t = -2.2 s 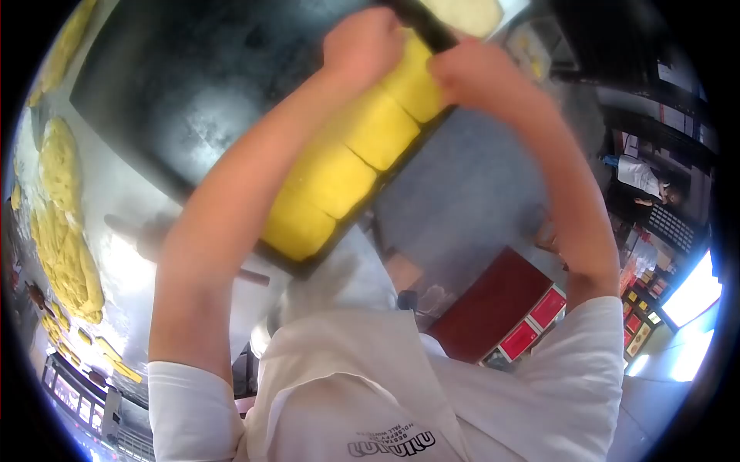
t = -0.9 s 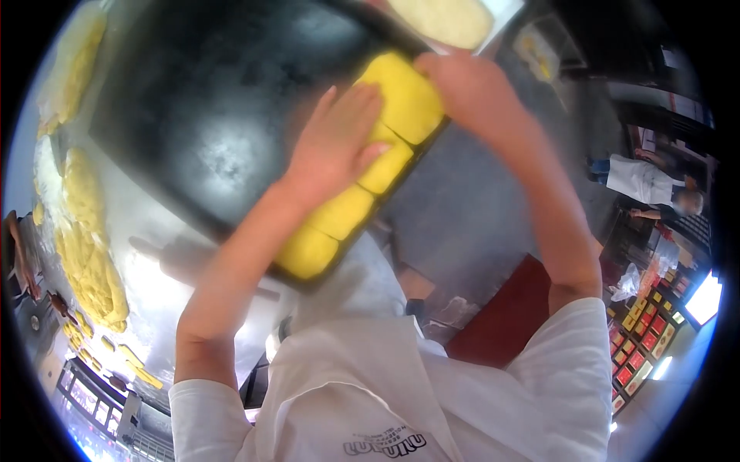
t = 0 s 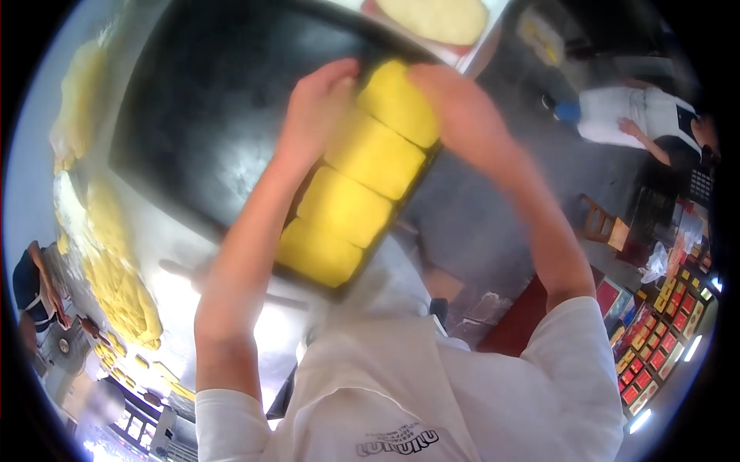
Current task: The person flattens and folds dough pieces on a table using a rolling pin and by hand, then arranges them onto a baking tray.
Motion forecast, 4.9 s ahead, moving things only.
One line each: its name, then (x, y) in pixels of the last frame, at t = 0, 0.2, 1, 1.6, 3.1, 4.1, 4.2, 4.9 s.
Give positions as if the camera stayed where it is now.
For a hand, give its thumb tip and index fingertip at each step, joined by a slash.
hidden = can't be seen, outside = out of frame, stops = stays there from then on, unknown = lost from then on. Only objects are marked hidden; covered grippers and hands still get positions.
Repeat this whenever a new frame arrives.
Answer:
flat yellow dough piece: (400, 103) (400, 103) (400, 103) (409, 98) (446, 87) (443, 101) (435, 101) (415, 96)
left hand: (346, 81)/(352, 65) (357, 69)/(359, 57) (402, 127)/(405, 86) (401, 68)/(390, 60) (457, 91)/(442, 74) (454, 93)/(447, 84) (441, 90)/(437, 82) (411, 76)/(405, 73)
right hand: (429, 101)/(412, 75) (386, 122)/(387, 86) (474, 171)/(475, 158) (428, 123)/(437, 89) (449, 168)/(448, 161) (473, 146)/(469, 138) (484, 138)/(480, 128) (444, 122)/(448, 115)

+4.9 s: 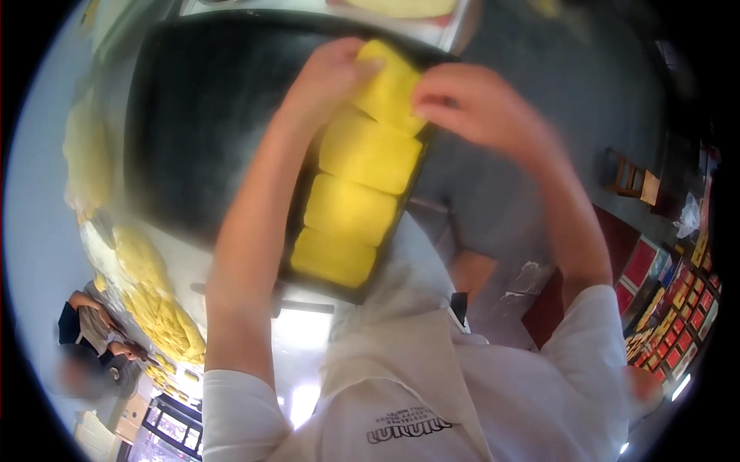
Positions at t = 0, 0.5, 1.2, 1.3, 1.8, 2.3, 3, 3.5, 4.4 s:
flat yellow dough piece: (390, 87) (358, 80) (388, 86) (391, 86) (395, 91) (392, 91) (386, 91) stops
left hand: (384, 64)/(380, 61) (361, 74)/(358, 60) (368, 64)/(368, 62) (371, 65)/(370, 64) (378, 65)/(371, 60) (347, 68)/(342, 47) (399, 162)/(398, 121) (399, 146)/(403, 105) (430, 149)/(413, 98)
right hand: (424, 109)/(428, 99) (396, 99)/(379, 65) (416, 90)/(426, 83) (417, 90)/(424, 79) (429, 73)/(436, 64) (411, 76)/(411, 74) (415, 109)/(406, 96) (419, 66)/(409, 57) (436, 81)/(437, 78)

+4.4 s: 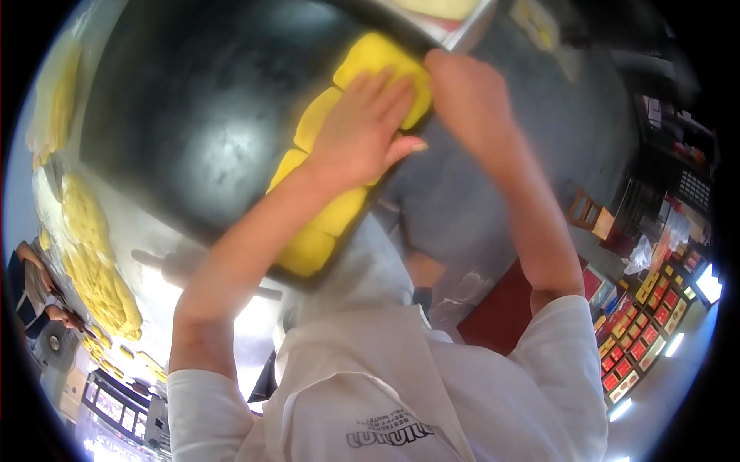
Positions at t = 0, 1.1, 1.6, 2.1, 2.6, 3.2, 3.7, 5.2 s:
left hand: (419, 143)/(413, 89) (416, 138)/(405, 89) (406, 124)/(418, 94) (403, 124)/(423, 93) (397, 121)/(423, 87) (394, 124)/(424, 90) (379, 101)/(404, 69) (315, 64)/(319, 58)
right hand: (439, 78)/(440, 76) (438, 74)/(437, 70) (435, 71)/(433, 64) (445, 75)/(440, 70) (445, 98)/(445, 95) (445, 83)/(434, 65) (445, 83)/(433, 68) (371, 47)/(354, 52)

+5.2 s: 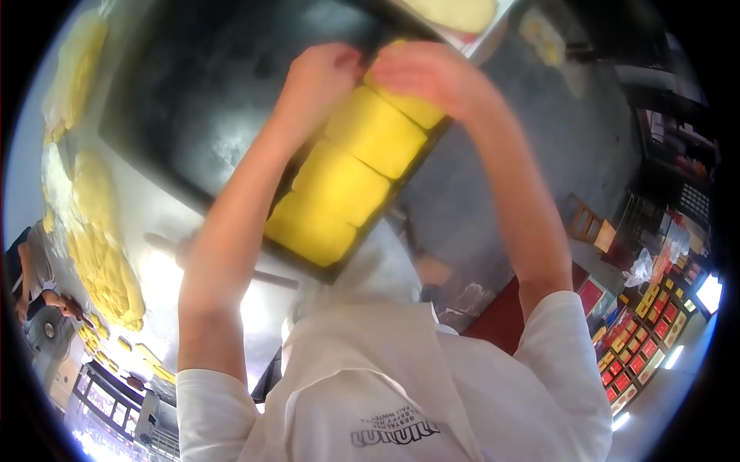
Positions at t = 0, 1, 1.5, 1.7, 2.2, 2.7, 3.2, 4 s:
left hand: (350, 62)/(352, 58) (356, 180)/(350, 133) (406, 196)/(397, 133) (409, 199)/(401, 135) (300, 114)/(309, 100) (305, 110)/(309, 97) (261, 204)/(261, 183) (253, 211)/(258, 194)
right hand: (404, 51)/(386, 54) (383, 98)/(373, 96) (473, 91)/(462, 82) (473, 103)/(463, 94) (364, 128)/(359, 118) (341, 108)/(336, 104) (309, 178)/(301, 176) (294, 211)/(288, 201)

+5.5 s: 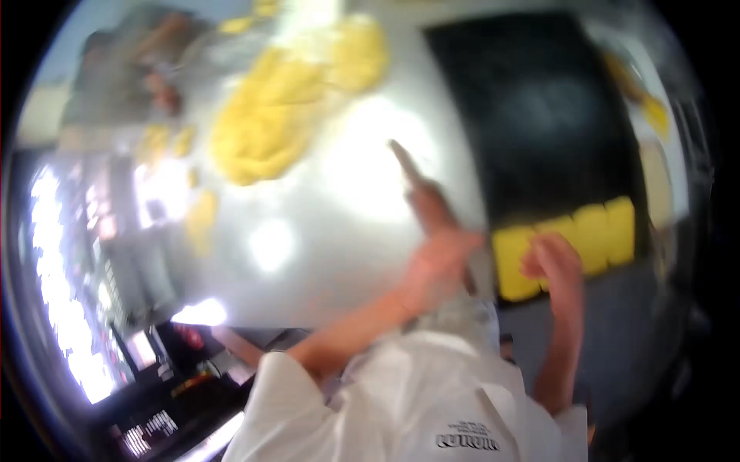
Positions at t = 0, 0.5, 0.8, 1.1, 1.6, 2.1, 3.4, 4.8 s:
wooden rolling pin: (431, 210) (423, 206) (390, 217) (407, 217) (392, 198) (401, 184) (412, 227) (406, 203)
flat yellow dough piece: (206, 208) (206, 208) (206, 208) (206, 208) (209, 210) (214, 220) (309, 241) (310, 238)
left hand: (453, 255)/(474, 240) (360, 264)/(346, 236) (315, 254)/(303, 230) (208, 231)/(198, 221) (207, 203)/(203, 199) (207, 221)/(205, 216) (332, 7)/(308, 0) (292, 236)/(280, 222)
right hand: (536, 248)/(530, 243) (409, 230)/(421, 183) (380, 235)/(379, 199) (393, 241)/(401, 212) (382, 220)/(387, 189) (386, 207)/(403, 180) (406, 244)/(427, 209) (391, 228)/(415, 206)

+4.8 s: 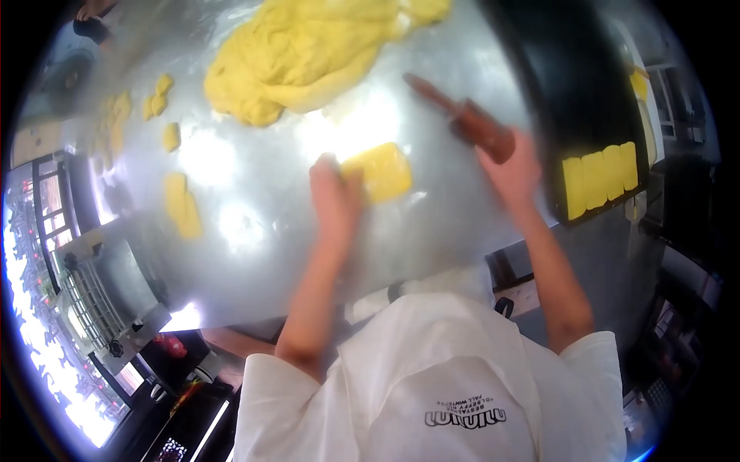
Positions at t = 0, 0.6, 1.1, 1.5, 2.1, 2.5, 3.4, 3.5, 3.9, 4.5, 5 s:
wooden rolling pin: (482, 131) (482, 130) (490, 138) (457, 170) (440, 178) (417, 196) (490, 133) (488, 136) (481, 142) stops
flat yellow dough piece: (377, 174) (388, 179) (406, 182) (410, 181) (409, 184) (409, 184) (419, 198) (419, 199) (409, 202) (418, 204) (427, 183)
left hand: (351, 175)/(332, 159) (407, 182)/(393, 171) (378, 191)/(367, 175) (380, 193)/(371, 175) (350, 178)/(342, 156) (360, 185)/(354, 203) (430, 230)/(432, 212) (436, 233)/(433, 207) (444, 197)/(420, 165) (417, 189)/(408, 177) (447, 229)/(449, 188)
right hand: (481, 152)/(507, 129) (484, 150)/(506, 124) (487, 164)/(503, 145) (450, 200)/(464, 181) (454, 202)/(463, 158) (431, 214)/(437, 162) (495, 156)/(512, 134) (494, 160)/(512, 136) (483, 168)/(506, 137) stops

